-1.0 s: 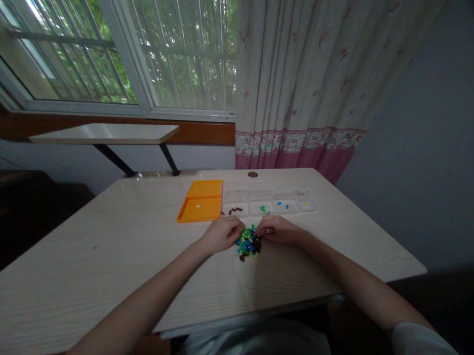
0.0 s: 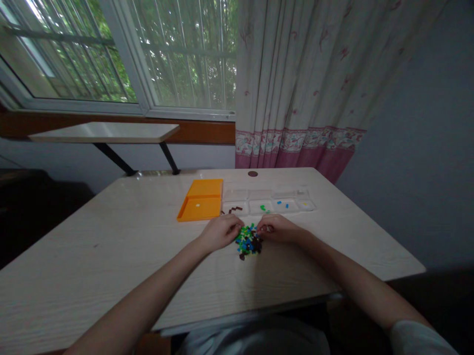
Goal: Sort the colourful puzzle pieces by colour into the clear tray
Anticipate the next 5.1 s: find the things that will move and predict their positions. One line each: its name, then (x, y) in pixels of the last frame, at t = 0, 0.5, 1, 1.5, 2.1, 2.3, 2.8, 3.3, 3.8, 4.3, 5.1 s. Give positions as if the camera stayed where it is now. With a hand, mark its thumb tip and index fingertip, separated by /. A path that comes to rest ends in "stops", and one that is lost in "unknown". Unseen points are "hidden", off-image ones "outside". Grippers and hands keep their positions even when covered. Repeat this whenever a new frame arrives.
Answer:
small blue puzzle piece: hidden hidden (253, 227) (252, 229) (253, 225) (267, 211) (267, 210) (279, 201) stops
left hand: (238, 227)/(243, 228) (238, 227)/(243, 228) (245, 233)/(247, 230) (246, 231)/(247, 229) (243, 228)/(244, 226) (233, 227)/(235, 227) (234, 230)/(240, 229) (234, 229)/(238, 229) (234, 230)/(239, 229) (235, 231)/(239, 230) (242, 226)/(242, 229)
right hand: (259, 235)/(257, 234) (265, 238)/(259, 237) (257, 230)/(257, 230) (253, 235)/(253, 229) (257, 228)/(256, 224) (269, 214)/(267, 210) (269, 213)/(267, 210) (280, 204)/(279, 202) (281, 205)/(278, 203) (265, 222)/(261, 221) (258, 230)/(256, 228)

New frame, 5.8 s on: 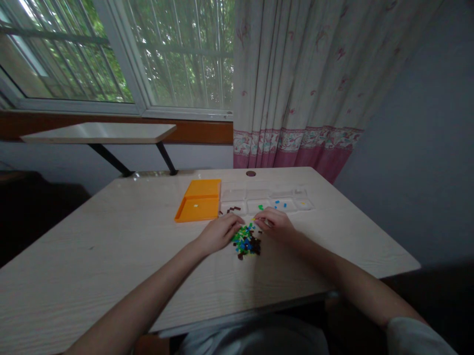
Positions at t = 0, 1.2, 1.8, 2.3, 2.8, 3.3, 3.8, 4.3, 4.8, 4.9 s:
small yellow puzzle piece: (255, 219) (275, 204) (302, 200) stops
small green puzzle piece: hidden hidden hidden hidden hidden (248, 227) (261, 217) (263, 212) (264, 209) (264, 205)
right hand: (257, 222)/(255, 222) (278, 207)/(275, 206) (304, 198)/(302, 200) (248, 230)/(247, 230) (249, 230)/(250, 232) (251, 234)/(249, 229) (261, 218)/(259, 214) (264, 215)/(262, 211) (266, 212)/(264, 208) (267, 207)/(266, 205)

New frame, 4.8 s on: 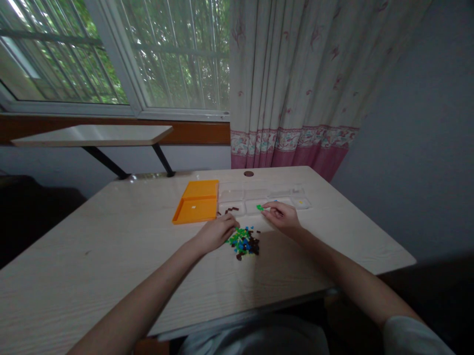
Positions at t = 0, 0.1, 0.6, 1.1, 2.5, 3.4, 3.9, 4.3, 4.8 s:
small green puzzle piece: hidden hidden hidden (245, 229) (266, 205) (265, 208) (265, 209) (265, 209) hidden
small green puzzle piece: hidden hidden hidden hidden hidden hidden (244, 234) (244, 234) (262, 212)
left hand: (235, 229)/(239, 230) (235, 229)/(239, 229) (237, 224)/(239, 226) (244, 228)/(243, 233) (220, 242)/(224, 243) (225, 237)/(227, 238) (238, 236)/(241, 236) (239, 235)/(241, 236) (227, 229)/(228, 230)
right hand: (264, 211)/(262, 208) (265, 207)/(264, 204) (268, 206)/(265, 202) (249, 232)/(247, 228) (270, 209)/(267, 205) (262, 214)/(259, 214) (248, 239)/(246, 234) (248, 237)/(246, 234) (263, 215)/(261, 212)

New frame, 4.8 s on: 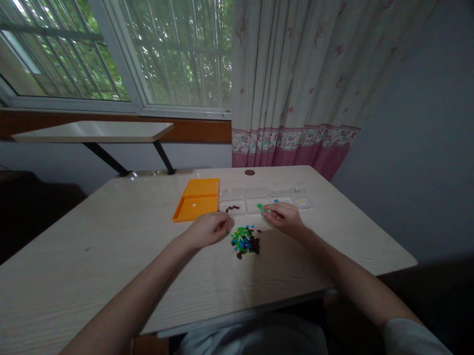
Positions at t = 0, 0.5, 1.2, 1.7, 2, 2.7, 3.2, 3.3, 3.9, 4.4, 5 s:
small green puzzle piece: hidden hidden hidden hidden hidden (246, 229) (263, 210) (262, 210) (263, 210) (263, 208) hidden
left hand: (227, 227)/(228, 229) (224, 235)/(227, 234) (227, 227)/(227, 231) (241, 227)/(241, 230) (243, 226)/(243, 230) (245, 229)/(244, 232) (231, 231)/(232, 235) (231, 232)/(232, 235) (233, 234)/(236, 237) (233, 234)/(235, 239) (232, 238)/(234, 241)
right hand: (264, 214)/(262, 211) (267, 212)/(265, 208) (270, 204)/(269, 201) (248, 231)/(246, 229) (247, 231)/(246, 228) (248, 230)/(247, 229) (263, 212)/(263, 210) (264, 212)/(263, 210) (264, 211)/(262, 211) (268, 203)/(267, 202) (260, 216)/(256, 215)

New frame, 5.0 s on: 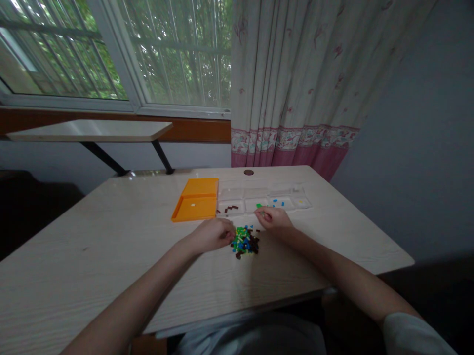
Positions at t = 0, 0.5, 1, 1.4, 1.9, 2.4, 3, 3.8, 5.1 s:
small green puzzle piece: hidden hidden (244, 229) (244, 228) (243, 225) (233, 209) (233, 208) hidden (251, 209)
left hand: (231, 238)/(233, 241) (235, 238)/(236, 238) (239, 231)/(240, 233) (245, 228)/(243, 231) (243, 227)/(242, 225) (232, 213)/(231, 210) (231, 213)/(230, 209) (249, 205)/(249, 202) (246, 231)/(245, 234)
right hand: (259, 216)/(255, 215) (252, 226)/(250, 226) (251, 230)/(248, 228) (249, 231)/(246, 228) (249, 230)/(248, 226) (249, 234)/(241, 232) (250, 234)/(244, 233) (253, 233)/(251, 229) (248, 233)/(246, 229)

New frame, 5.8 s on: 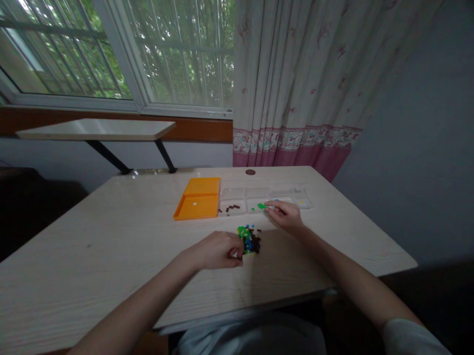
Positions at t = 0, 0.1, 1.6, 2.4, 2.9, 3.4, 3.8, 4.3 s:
small brown puzzle piece: (239, 256) (240, 256) (245, 224) (245, 225) (246, 225) (234, 213) (232, 212) (220, 205)
left hand: (241, 264)/(238, 261) (241, 262)/(240, 260) (244, 225)/(241, 232) (244, 226)/(244, 230) (244, 227)/(244, 225) (232, 216)/(233, 215) (231, 216)/(232, 214) (217, 206)/(217, 205)
right hand: (267, 210)/(265, 206) (267, 210)/(265, 206) (249, 231)/(244, 226) (250, 229)/(247, 226) (250, 229)/(248, 225) (260, 230)/(259, 231) (261, 238)/(259, 237) (267, 238)/(261, 238)

